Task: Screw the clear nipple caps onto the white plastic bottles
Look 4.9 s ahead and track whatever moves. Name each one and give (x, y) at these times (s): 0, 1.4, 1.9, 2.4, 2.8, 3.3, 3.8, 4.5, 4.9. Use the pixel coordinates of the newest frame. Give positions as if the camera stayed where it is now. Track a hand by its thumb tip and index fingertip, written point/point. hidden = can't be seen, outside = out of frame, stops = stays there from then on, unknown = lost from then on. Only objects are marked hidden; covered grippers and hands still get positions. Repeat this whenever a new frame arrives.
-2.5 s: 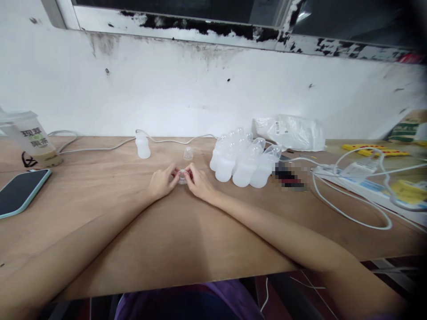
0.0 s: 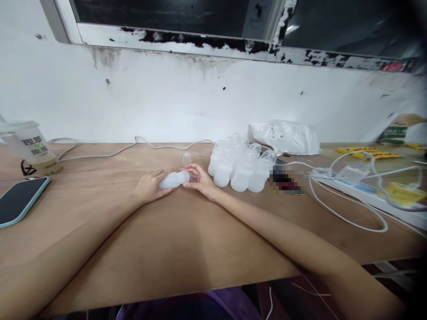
white plastic baby bottle: (172, 180) (170, 179) (171, 179) (171, 180) (175, 182) (170, 178) (171, 177) (164, 184) (174, 182)
clear screw ring with nipple: (189, 176) (187, 178) (187, 178) (187, 178) (189, 181) (182, 184) (185, 175) (182, 180) (189, 181)
left hand: (173, 188)/(174, 169) (170, 185)/(173, 172) (173, 187)/(174, 172) (175, 189)/(174, 174) (173, 187)/(178, 172) (171, 184)/(170, 170) (171, 184)/(170, 170) (170, 186)/(171, 186) (178, 191)/(177, 175)
right hand: (185, 186)/(186, 171) (184, 185)/(182, 173) (185, 185)/(182, 171) (185, 187)/(182, 174) (190, 173)/(184, 176) (185, 182)/(186, 172) (185, 181)/(187, 171) (185, 186)/(179, 176) (192, 172)/(186, 176)

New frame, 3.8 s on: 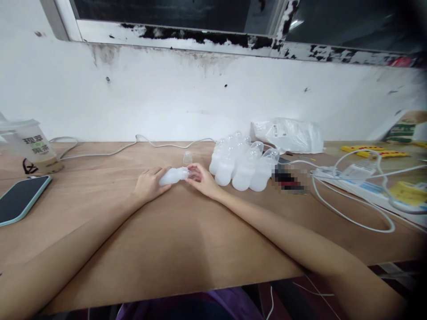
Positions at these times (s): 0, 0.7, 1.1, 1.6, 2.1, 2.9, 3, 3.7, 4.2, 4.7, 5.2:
white plastic baby bottle: (171, 176) (165, 183) (174, 181) (176, 183) (175, 184) (165, 169) (164, 169) (164, 169) (169, 175) (172, 179) (169, 184)
clear screw ring with nipple: (186, 173) (183, 178) (189, 180) (190, 180) (187, 180) (175, 162) (175, 162) (174, 162) (181, 169) (184, 173) (183, 177)
clear dome bottle cover: (187, 157) (187, 157) (187, 157) (187, 157) (187, 157) (185, 158) (184, 159) (188, 173) (191, 169) (191, 171) (191, 175)
left hand: (172, 183)/(171, 169) (170, 184)/(172, 184) (178, 189)/(178, 173) (178, 188)/(179, 172) (178, 191)/(177, 177) (169, 175)/(162, 164) (170, 175)/(162, 165) (169, 175)/(163, 165) (172, 182)/(170, 167) (174, 186)/(170, 171) (178, 189)/(178, 179)
right hand: (186, 179)/(188, 169) (186, 184)/(180, 174) (192, 170)/(187, 175) (187, 177)/(187, 177) (184, 176)/(184, 175) (186, 161)/(185, 148) (185, 161)/(185, 150) (188, 167)/(189, 170) (192, 166)/(193, 164) (185, 174)/(188, 169) (183, 182)/(188, 172)

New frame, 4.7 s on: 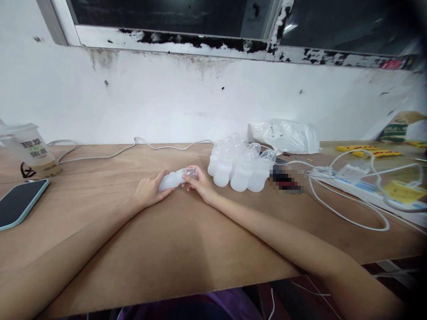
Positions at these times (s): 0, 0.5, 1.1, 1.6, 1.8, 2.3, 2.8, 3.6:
white plastic baby bottle: (171, 181) (168, 186) (174, 169) (204, 166) (208, 168) stops
clear screw ring with nipple: (183, 175) (182, 179) (175, 155) (206, 153) (210, 154) (214, 155) stops
clear dome bottle cover: (189, 173) (190, 177) (176, 151) (207, 148) (211, 149) (215, 150) stops
left hand: (173, 188)/(169, 173) (177, 191)/(177, 181) (178, 177)/(176, 167) (206, 176)/(205, 165) (209, 179)/(208, 167) (211, 181)/(212, 170) (182, 192)/(185, 180) unknown
right hand: (184, 176)/(187, 171) (182, 184)/(187, 174) (178, 188)/(180, 188) (173, 210)/(175, 210) (173, 212)/(175, 211) (173, 212)/(175, 212) (186, 203)/(181, 187) (189, 201)/(181, 189)

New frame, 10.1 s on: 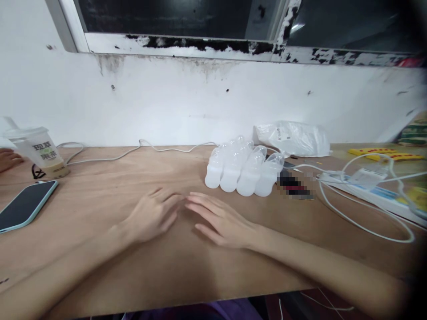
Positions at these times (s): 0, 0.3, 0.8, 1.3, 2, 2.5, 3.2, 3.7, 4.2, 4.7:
white plastic baby bottle: (214, 172) (214, 172) (209, 180) (212, 176) (185, 175) (177, 177) (177, 177) (160, 176) (167, 171) (177, 181)
clear screw ring with nipple: (218, 158) (218, 158) hidden hidden hidden (183, 168) (179, 169) (159, 164) (167, 159) (188, 180)
clear dome bottle cover: (219, 153) (219, 153) hidden hidden (187, 158) (185, 165) (181, 166) (188, 162) (195, 163) (203, 164)
left hand: (180, 207)/(183, 195) (183, 198)/(185, 184) (181, 197)/(184, 188) (181, 195)/(184, 181) (192, 173)/(186, 163) (182, 177)/(176, 164) (184, 175)/(180, 163) (171, 166)/(160, 159) (175, 176)/(167, 166) (176, 186)/(175, 176)
right hand: (195, 222)/(185, 201) (185, 198)/(181, 185) (205, 163)/(203, 154) (211, 163)/(204, 159) (181, 162)/(179, 155) (175, 169)/(176, 163) (174, 173)/(174, 165) (186, 163)/(188, 156) (190, 164)/(186, 153) (184, 174)/(186, 181)

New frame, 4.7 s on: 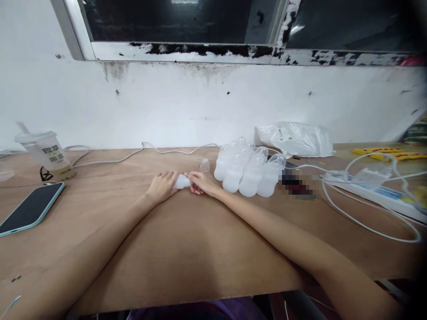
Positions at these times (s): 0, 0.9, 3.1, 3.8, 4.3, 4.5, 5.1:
white plastic baby bottle: (180, 182) (183, 183) (147, 161) stops
clear screw ring with nipple: (191, 181) (194, 181) hidden (181, 170) stops
left hand: (180, 187)/(178, 178) (183, 190)/(179, 179) (153, 163)/(133, 155) (175, 173)/(176, 167) stops
right hand: (187, 175)/(189, 182) (191, 174)/(189, 176) (180, 172)/(184, 166) (186, 166)/(187, 165) (185, 170)/(187, 166) stops

